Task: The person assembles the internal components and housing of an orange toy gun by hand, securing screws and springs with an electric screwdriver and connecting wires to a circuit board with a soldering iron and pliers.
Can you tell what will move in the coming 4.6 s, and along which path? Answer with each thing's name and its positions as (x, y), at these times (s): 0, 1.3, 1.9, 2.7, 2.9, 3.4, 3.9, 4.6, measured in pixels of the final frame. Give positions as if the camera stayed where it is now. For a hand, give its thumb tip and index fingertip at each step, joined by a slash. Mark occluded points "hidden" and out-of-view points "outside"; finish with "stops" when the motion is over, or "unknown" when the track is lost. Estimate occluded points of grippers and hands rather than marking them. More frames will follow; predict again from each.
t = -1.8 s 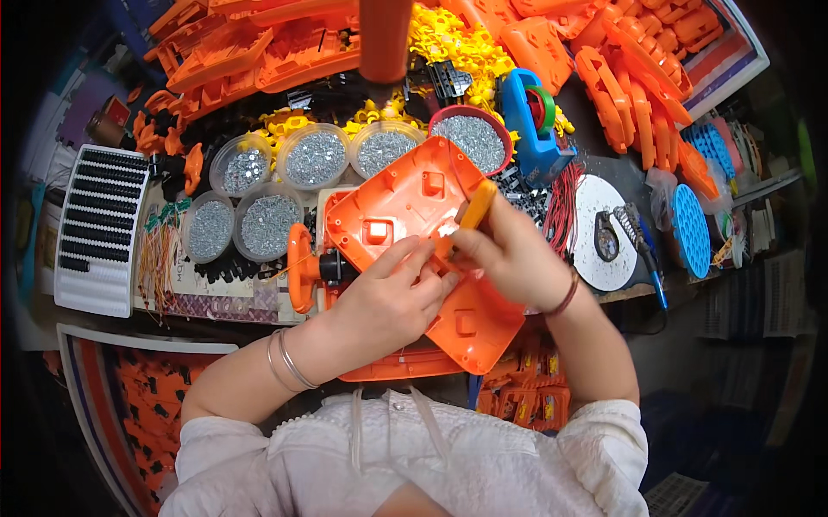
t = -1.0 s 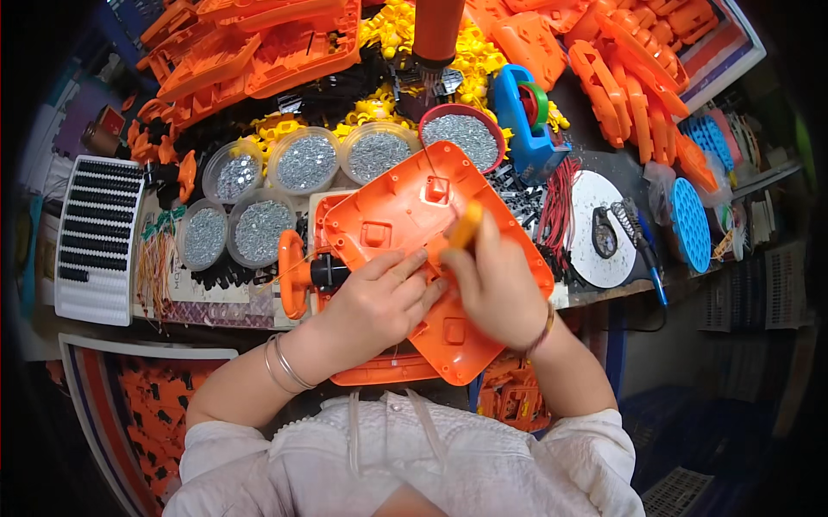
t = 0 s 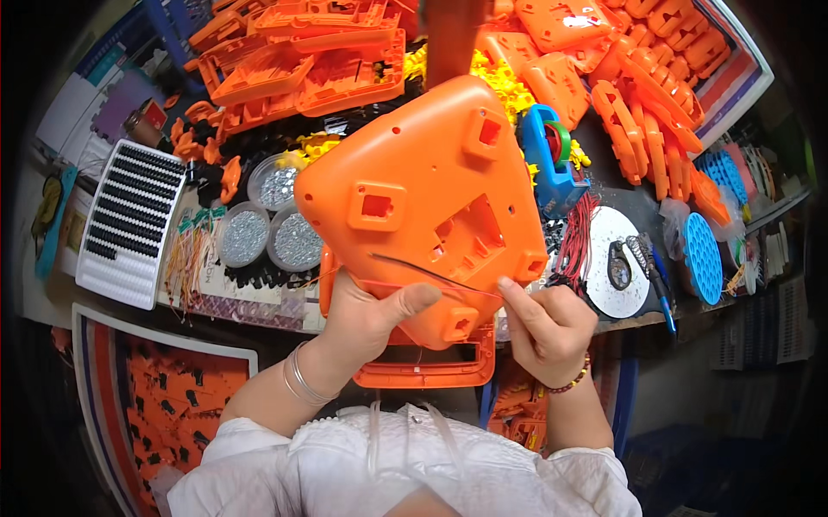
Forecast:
orange plastic housing cover: (424, 213) (421, 240) (424, 243) (419, 238) (416, 234) (419, 230) (422, 234) (424, 245)
red and black wire pair: (442, 279) (466, 297) (477, 288) (452, 292) (453, 292) (454, 294) (463, 296) (478, 309)
left hand: (432, 280)/(429, 243) (404, 321)/(399, 262) (404, 325)/(399, 270) (408, 326)/(396, 270) (408, 327)/(390, 269) (419, 333)/(394, 273) (419, 337)/(397, 275) (441, 351)/(426, 297)
right hand: (517, 301)/(506, 283) (475, 305)/(486, 303) (483, 292)/(490, 290) (462, 299)/(469, 298) (467, 299)/(474, 298) (469, 301)/(476, 297) (457, 295)/(463, 288) (459, 309)/(465, 298)

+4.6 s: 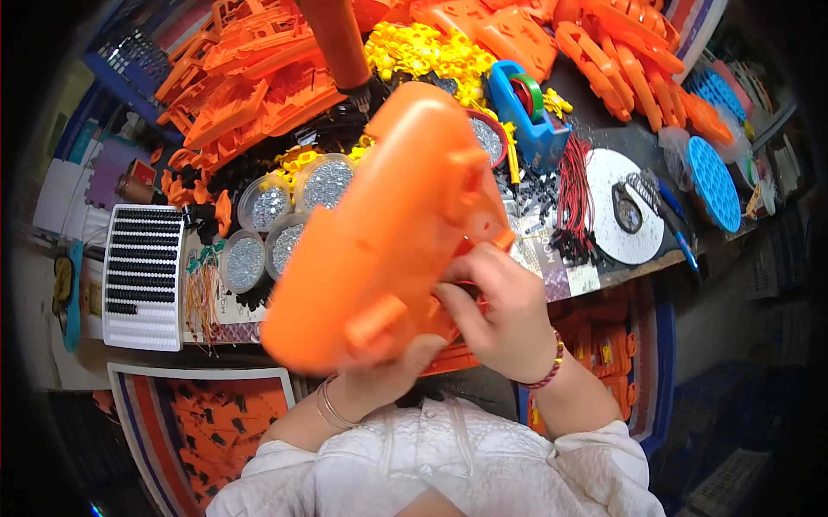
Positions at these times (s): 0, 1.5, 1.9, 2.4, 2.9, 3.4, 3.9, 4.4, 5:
orange plastic housing cover: (388, 233) (481, 277) (485, 279) (480, 287) (485, 300) (542, 258) (542, 249) stops
red and black wire pair: (466, 286) (490, 302) (496, 281) (545, 239) (553, 234) (501, 256) (488, 255) hidden hidden
blue soldering iron: (675, 231) (675, 231) (675, 231) (675, 231) (675, 231) (675, 231) (673, 238) (493, 259) (506, 241)
left hand: (437, 335)/(412, 283) (484, 285)/(487, 260) (476, 275)/(484, 255) (502, 291)/(503, 276) (516, 288)/(499, 289) (475, 264)/(482, 254) (446, 243)/(449, 238) (422, 247)/(430, 238) (185, 231)/(168, 228)
right hand: (448, 289)/(449, 277) (507, 285)/(495, 280) (497, 279)/(496, 277) (586, 221)/(557, 214) (606, 212)/(574, 189) (600, 265)/(599, 261) (690, 246)/(682, 238) (508, 250)/(515, 245) (518, 235)/(521, 219)

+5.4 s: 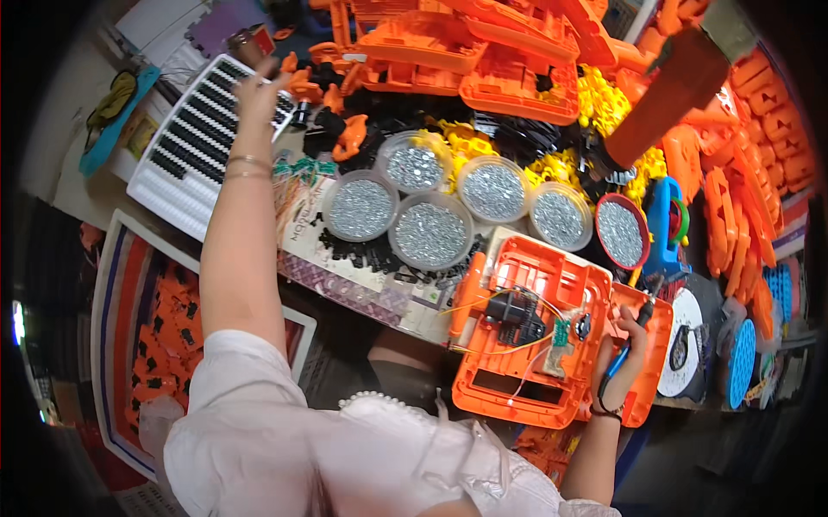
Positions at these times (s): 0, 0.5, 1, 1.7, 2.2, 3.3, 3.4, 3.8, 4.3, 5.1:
red and black wire pair: hidden hidden (619, 310) (619, 310) (619, 310) (619, 310) (619, 310) (618, 308) (608, 328) (623, 353)
blue soldering iron: (631, 336) (623, 463) (670, 398) (663, 392) (662, 387) (663, 385) (664, 385) (687, 359) (671, 358) (723, 390)
thin silver solder wire: hidden hidden (415, 168) (552, 239) (478, 224) (466, 219) (465, 219) (468, 226) stops
left hand: (293, 71)/(282, 58) (648, 426)/(677, 412) (528, 311)/(546, 288) (544, 351)/(552, 346) (538, 348)/(544, 345) (539, 349)/(548, 343) (538, 350)/(551, 342) (544, 342)/(560, 330) (547, 345)/(556, 333) (600, 345)/(606, 339)
right hand: (614, 337)/(623, 324) (642, 378)/(651, 363) (608, 395)/(629, 399) (592, 410)/(604, 397) (584, 405)/(598, 402) (579, 405)/(591, 404) (581, 406)/(592, 405) (614, 345)/(627, 335) (605, 336)/(617, 333) (607, 356)/(627, 358)

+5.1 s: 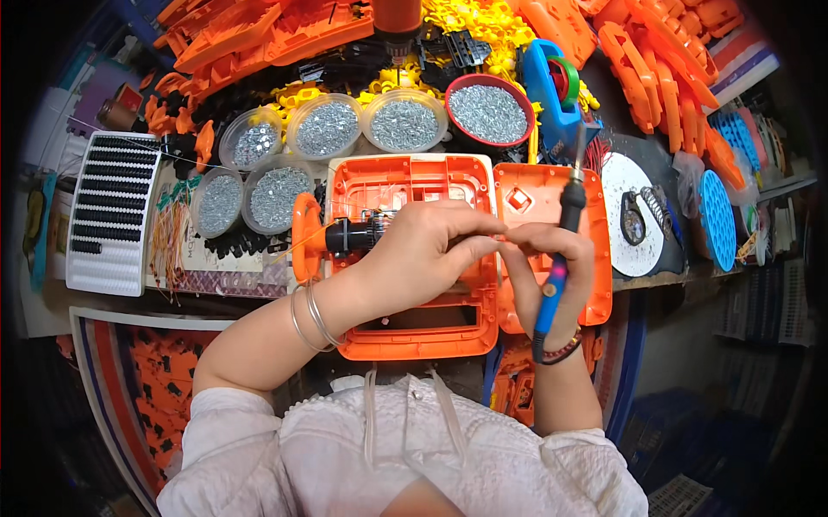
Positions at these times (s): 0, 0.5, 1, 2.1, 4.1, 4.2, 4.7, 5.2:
blue soldering iron: (564, 246) (533, 309) (521, 322) (524, 251) (517, 326) stops
left hand: (486, 239)/(496, 229) (440, 255)/(443, 248) (439, 258)/(443, 250) (458, 261)/(473, 185) (430, 261)/(444, 246) stops
right hand: (504, 248)/(529, 241) (518, 309)/(525, 285) (508, 311)/(520, 309) (477, 264)/(493, 248) (501, 312)/(517, 313) stops

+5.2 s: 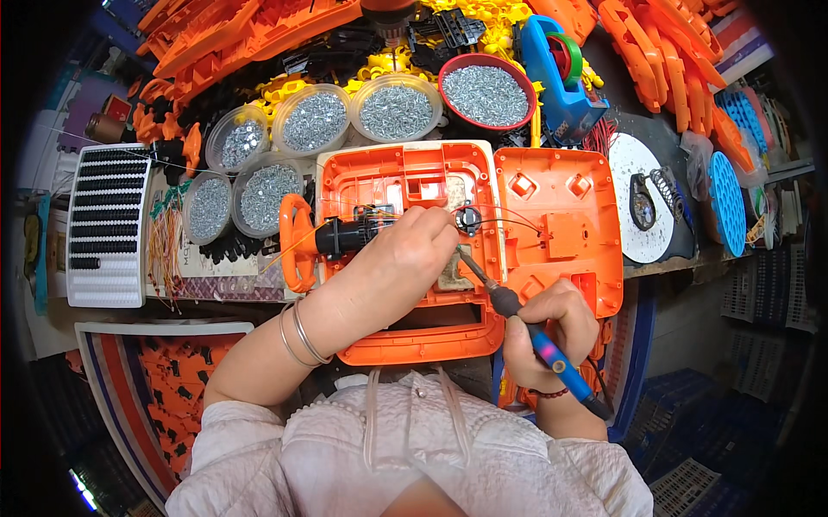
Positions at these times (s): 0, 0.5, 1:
blue soldering iron: (525, 324) (534, 324) (473, 239)
small green circuit board: (457, 250) (457, 250) (439, 233)
left hand: (429, 261)/(444, 243) (425, 259)/(443, 240) (421, 260)/(417, 249)
right hand: (510, 314)/(525, 314) (520, 312)/(535, 313) (465, 265)/(460, 256)

